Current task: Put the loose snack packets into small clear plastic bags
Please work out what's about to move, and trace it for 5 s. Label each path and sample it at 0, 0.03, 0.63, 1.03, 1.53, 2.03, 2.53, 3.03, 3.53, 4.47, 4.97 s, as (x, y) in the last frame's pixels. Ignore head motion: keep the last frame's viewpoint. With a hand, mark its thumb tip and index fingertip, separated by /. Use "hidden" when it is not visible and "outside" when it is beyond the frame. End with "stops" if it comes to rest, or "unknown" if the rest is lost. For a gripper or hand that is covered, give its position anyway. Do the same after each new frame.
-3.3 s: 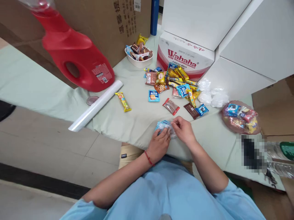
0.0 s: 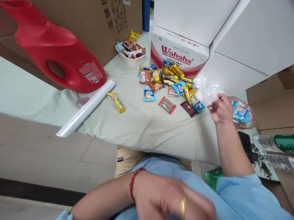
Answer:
small clear plastic bag: (209, 95) (209, 96) (173, 127) (168, 137) (166, 134) (170, 126) (172, 127) (162, 123) (174, 118) (176, 125) (172, 131)
left hand: (195, 214)/(181, 205) (195, 214)/(181, 205) (164, 129)/(161, 130) (160, 134)/(158, 131) (160, 130)/(156, 127) (146, 112)/(145, 117) (150, 109)/(146, 117) (137, 106)/(146, 114) (139, 117)/(140, 116) (157, 120)/(151, 127) (152, 127)/(151, 126)
right hand: (210, 98)/(209, 96) (210, 101)/(208, 98) (189, 127)/(184, 125) (177, 129)/(174, 128) (175, 129)/(175, 129) (196, 124)/(194, 125) (199, 123)/(196, 120) (164, 122)/(164, 124) (177, 109)/(180, 111) (192, 119)/(194, 120) (186, 129)/(181, 125)

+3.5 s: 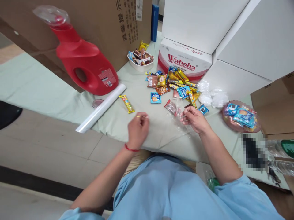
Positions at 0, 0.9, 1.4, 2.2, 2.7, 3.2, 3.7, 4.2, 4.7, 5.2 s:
small clear plastic bag: (180, 119) (181, 127) (177, 132) (179, 134) (175, 136) (172, 136) (168, 140) (173, 137) (175, 138) (173, 140)
light blue cracker packet: (184, 92) (184, 92) (184, 92) (184, 92) (181, 91) (178, 83) (150, 96) (212, 111) (196, 118) (171, 131)
light blue cracker packet: (156, 98) (156, 98) (156, 98) (156, 98) (156, 98) (156, 98) (150, 99) (213, 113) (196, 121) (169, 133)
left hand: (148, 117)/(149, 116) (163, 121)/(157, 127) (158, 127)/(157, 127) (166, 121)/(166, 116) (163, 126)/(164, 117) (163, 126)/(164, 117) (163, 126)/(164, 119) (163, 126)/(164, 118) (163, 125)/(164, 117) (159, 126)/(160, 117)
right hand: (183, 110)/(186, 113) (197, 121)/(198, 123) (190, 130)/(186, 126) (156, 154)/(153, 147) (184, 94)/(181, 84) (175, 85)/(176, 85) (150, 97)/(154, 93) (207, 113)/(211, 106) (197, 121)/(193, 116) (170, 133)/(166, 127)

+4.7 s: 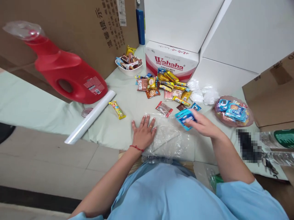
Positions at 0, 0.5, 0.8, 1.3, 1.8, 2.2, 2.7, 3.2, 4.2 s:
small clear plastic bag: (169, 139) (167, 142) (164, 137) (165, 132) (166, 126) (163, 126) (162, 128) (164, 131) (160, 129)
light blue cracker packet: (185, 117) (163, 133) (165, 131) (165, 131) (165, 131) (166, 130) (164, 129) (163, 130) (160, 128)
light blue cracker packet: (186, 121) (162, 135) (163, 133) (163, 133) (163, 133) hidden hidden hidden hidden
left hand: (156, 128)/(156, 119) (151, 129)/(152, 120) (142, 142)/(152, 134) (141, 142)/(145, 142) (127, 122)/(129, 118) (161, 137)/(167, 130) (161, 136)/(164, 134) (145, 130)/(142, 129) (166, 143)/(171, 138)
right hand: (187, 120)/(183, 116) (163, 135)/(159, 129) (173, 138)/(172, 132) (186, 144)/(184, 147) (184, 116)/(182, 116) (164, 115)/(161, 105) (168, 135)/(161, 132) (167, 138)/(157, 135) (168, 126)/(166, 127)

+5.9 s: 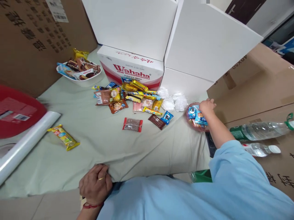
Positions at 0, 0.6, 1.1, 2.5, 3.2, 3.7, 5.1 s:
crumpled clear plastic bag: (163, 93) (164, 95) (170, 103) (120, 153) (120, 156) (129, 154) (136, 149)
left hand: (105, 171)/(108, 167) (106, 174)/(110, 168) (97, 180)/(97, 178) (112, 155)/(114, 153) (114, 158)/(116, 160) (128, 161)/(129, 159) (124, 151)/(127, 149)

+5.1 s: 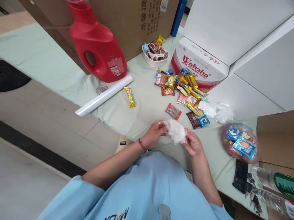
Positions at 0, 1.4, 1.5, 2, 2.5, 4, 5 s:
crumpled clear plastic bag: (176, 131) (163, 126) (166, 129) (179, 131) (184, 137) (192, 144) (191, 145)
left hand: (170, 127)/(168, 127) (164, 128)/(160, 132) (163, 128)/(158, 132) (159, 128)/(159, 125) (165, 131)/(169, 134) (172, 150)/(181, 140) (171, 142)/(175, 133)
right hand: (184, 131)/(184, 134) (169, 132)/(169, 132) (172, 131)/(172, 131) (186, 128)/(186, 131) (204, 131)/(204, 134) (218, 137)/(220, 141) (213, 137)/(213, 142)

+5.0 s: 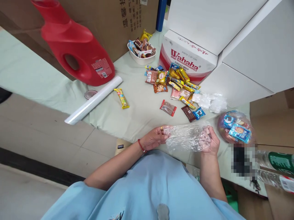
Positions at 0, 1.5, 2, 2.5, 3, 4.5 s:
crumpled clear plastic bag: (188, 138) (166, 120) (166, 125) (164, 128) (158, 137) (162, 131)
left hand: (168, 138)/(172, 129) (142, 120)/(140, 120) (147, 135)/(153, 136) (149, 146)/(156, 147) (155, 128)/(156, 129) (153, 127)/(151, 116)
right hand: (209, 127)/(210, 132) (196, 125)/(197, 124) (175, 119)/(172, 124) (168, 120)/(168, 125) (159, 127)/(161, 131) (173, 119)/(173, 125)

